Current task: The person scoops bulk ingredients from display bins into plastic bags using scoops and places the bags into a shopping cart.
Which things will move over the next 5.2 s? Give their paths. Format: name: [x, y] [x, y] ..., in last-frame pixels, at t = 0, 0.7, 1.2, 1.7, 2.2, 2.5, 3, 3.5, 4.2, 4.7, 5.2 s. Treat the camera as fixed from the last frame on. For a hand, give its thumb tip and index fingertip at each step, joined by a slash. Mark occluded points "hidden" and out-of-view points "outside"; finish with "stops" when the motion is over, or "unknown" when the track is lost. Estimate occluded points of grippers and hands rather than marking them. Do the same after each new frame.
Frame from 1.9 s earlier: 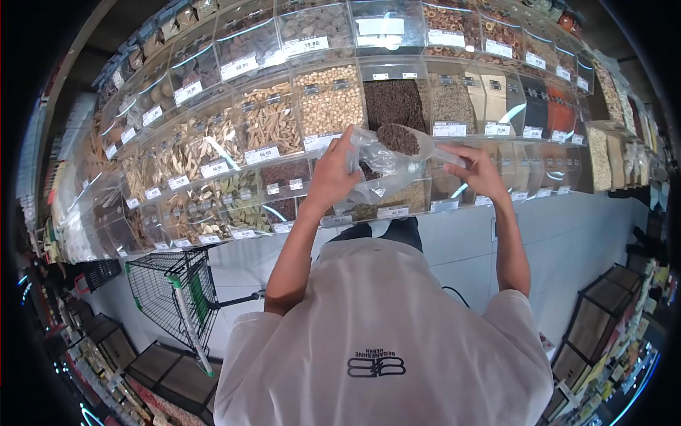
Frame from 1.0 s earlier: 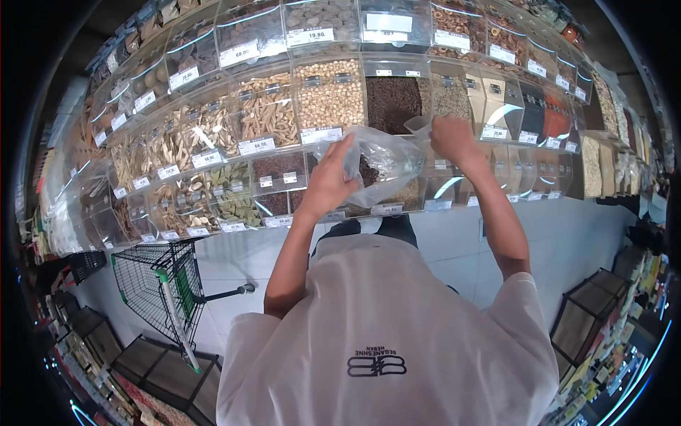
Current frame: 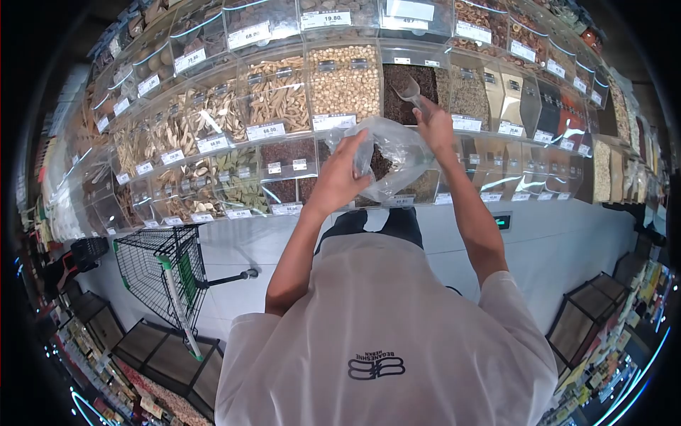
clear plastic scoop: [408, 89] [426, 100] [427, 151] [427, 153] [403, 99] [406, 85] [408, 84] [432, 104] [439, 128] [430, 111] [404, 99]
left hand: [369, 179]/[366, 132] [379, 171]/[381, 131] [373, 165]/[368, 117] [365, 168]/[356, 119] [363, 172]/[354, 125] [363, 174]/[356, 126] [363, 174]/[357, 127] [370, 168]/[364, 121] [367, 168]/[359, 120] [365, 170]/[356, 120] [361, 170]/[353, 123]
right hand: [415, 111]/[421, 98] [439, 128]/[443, 113] [463, 178]/[455, 153] [474, 175]/[463, 152] [411, 111]/[416, 100] [414, 108]/[419, 94] [415, 105]/[422, 92] [454, 142]/[456, 121] [481, 155]/[466, 135] [454, 113]/[449, 105] [412, 110]/[417, 99]

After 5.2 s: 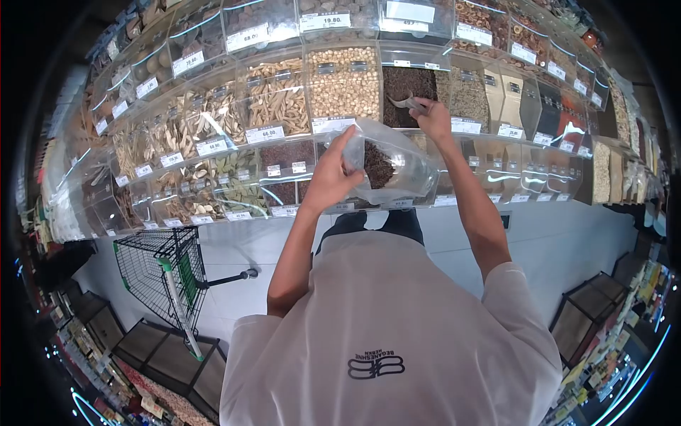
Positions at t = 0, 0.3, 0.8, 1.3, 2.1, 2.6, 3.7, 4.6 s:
clear plastic scoop: [403, 101] [416, 104] [428, 104] [402, 168] [404, 92] [401, 89] [407, 90] [410, 91]
left hand: [360, 175]/[353, 128] [364, 174]/[362, 131] [370, 161]/[374, 122] [366, 159]/[368, 119] [354, 171]/[354, 131] [358, 173]/[357, 133] [357, 181]/[356, 143] [355, 182]/[352, 143]
right hand: [411, 112]/[417, 101] [429, 125]/[434, 110] [451, 137]/[453, 117] [436, 182]/[417, 163] [421, 112]/[422, 99] [419, 113]/[422, 102] [438, 127]/[443, 121] [437, 102]/[441, 93]

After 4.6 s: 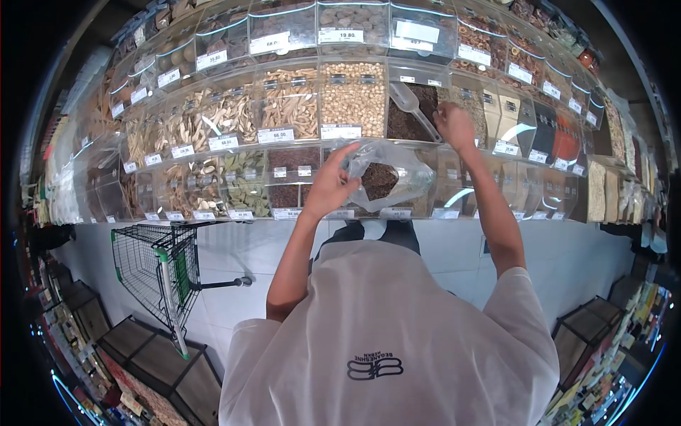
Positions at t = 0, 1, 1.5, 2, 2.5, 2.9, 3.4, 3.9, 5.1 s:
clear plastic bag with dark spice: [386, 177] [388, 179] [360, 170] [256, 202] [177, 172] [160, 168] [184, 217] [174, 251] [207, 333]
left hand: [358, 182]/[358, 146] [357, 191]/[357, 173] [294, 181]/[301, 168] [341, 283]/[261, 252] [194, 253]/[187, 221] [77, 358]/[49, 325] [73, 334]/[85, 278] [153, 367]/[152, 335] [123, 348]/[134, 346]
right hand: [437, 116]/[442, 108] [434, 165]/[436, 156] [429, 162]/[426, 158] [284, 213]/[288, 212] [271, 190]/[262, 167] [247, 162]/[229, 140] [301, 238]/[271, 257] [257, 271]/[232, 225] [141, 293]/[155, 312]

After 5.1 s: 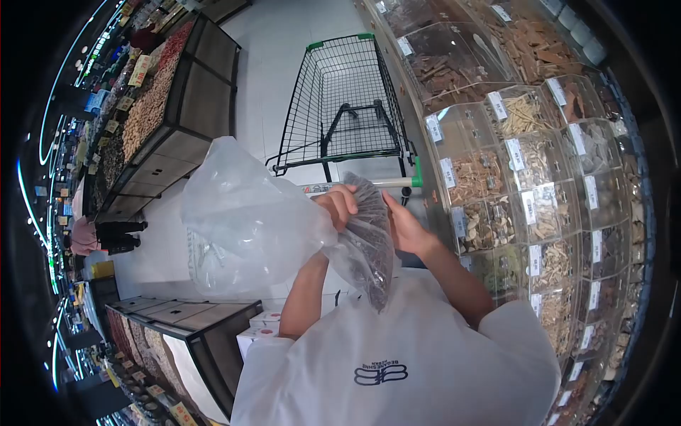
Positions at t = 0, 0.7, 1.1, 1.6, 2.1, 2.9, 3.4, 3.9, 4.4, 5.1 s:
clear plastic bag with dark spice: [309, 229] [347, 126] [373, 145] [369, 125] [369, 125] [369, 125] [369, 125] [369, 125] [369, 125] hidden
wire shopping cart with green trim: [343, 110] [343, 110] [343, 110] [347, 107] [340, 104] [324, 76] [324, 72] [326, 63] [324, 59] [329, 50]
left hand: [327, 210]/[331, 223] [349, 118]/[347, 109] [375, 142]/[378, 138] [298, 169]/[297, 162] [300, 163]/[300, 165] [289, 114]/[293, 112] [294, 113]/[293, 115] [294, 102]/[293, 104] [297, 90]/[298, 90] [299, 91]/[303, 91]
right hand: [391, 184]/[359, 202] [479, 182]/[470, 184] [428, 203]/[432, 202] [404, 164]/[407, 162] [447, 103]/[422, 90] [351, 126]/[354, 107] [360, 106]/[356, 100] [357, 87]/[354, 86] [374, 111]/[387, 107] [272, 228]/[273, 227]

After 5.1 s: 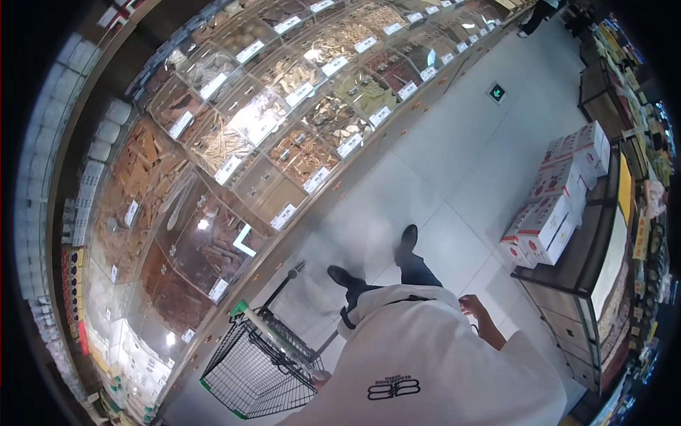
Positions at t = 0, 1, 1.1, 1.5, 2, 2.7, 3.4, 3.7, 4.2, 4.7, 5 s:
empty clear plastic bag: hidden [579, 201] [579, 201] [579, 201] [579, 201] [591, 190] [602, 86] [595, 88] [613, 121] [620, 150] [607, 124]
left hand: [321, 367]/[318, 363] [375, 210]/[376, 211] [386, 181]/[387, 182] [491, 74]/[487, 73] [474, 98]/[470, 102] [524, 83]/[517, 87] [586, 69]/[584, 73] [597, 77]/[596, 82] [620, 106]/[619, 110] [633, 130]/[630, 132] [614, 99]/[613, 103]
right hand: [458, 302]/[457, 303] [494, 178]/[493, 179] [508, 180]/[506, 182] [513, 220]/[509, 222] [563, 208]/[560, 210] [596, 197]/[597, 199] [606, 85]/[607, 83] [616, 101]/[616, 100] [626, 142]/[627, 142] [616, 169]/[617, 170] [616, 150]/[614, 151]

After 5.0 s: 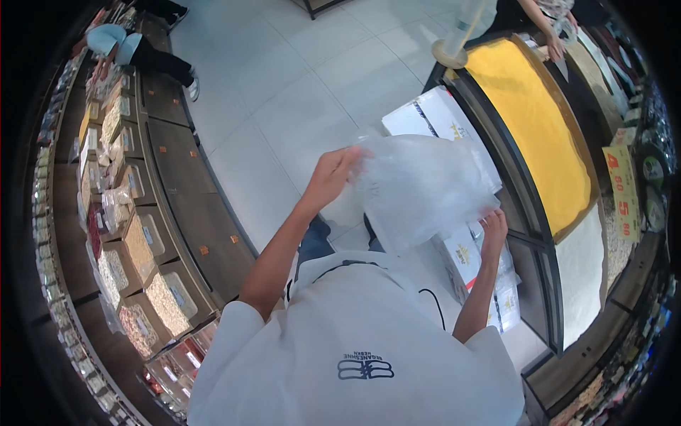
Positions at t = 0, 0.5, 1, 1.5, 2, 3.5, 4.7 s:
empty clear plastic bag: [424, 190] [232, 182] [173, 236] [188, 276] [237, 328] [353, 423] outside
left hand: [356, 148]/[371, 159] [178, 219]/[181, 216] [156, 228]/[157, 233] [187, 289]/[190, 285] [243, 346]/[244, 345] outside outside
right hand: [493, 213]/[489, 206] [245, 146]/[247, 145] [179, 243]/[179, 245] [169, 265]/[170, 269] [212, 328]/[213, 331] outside outside

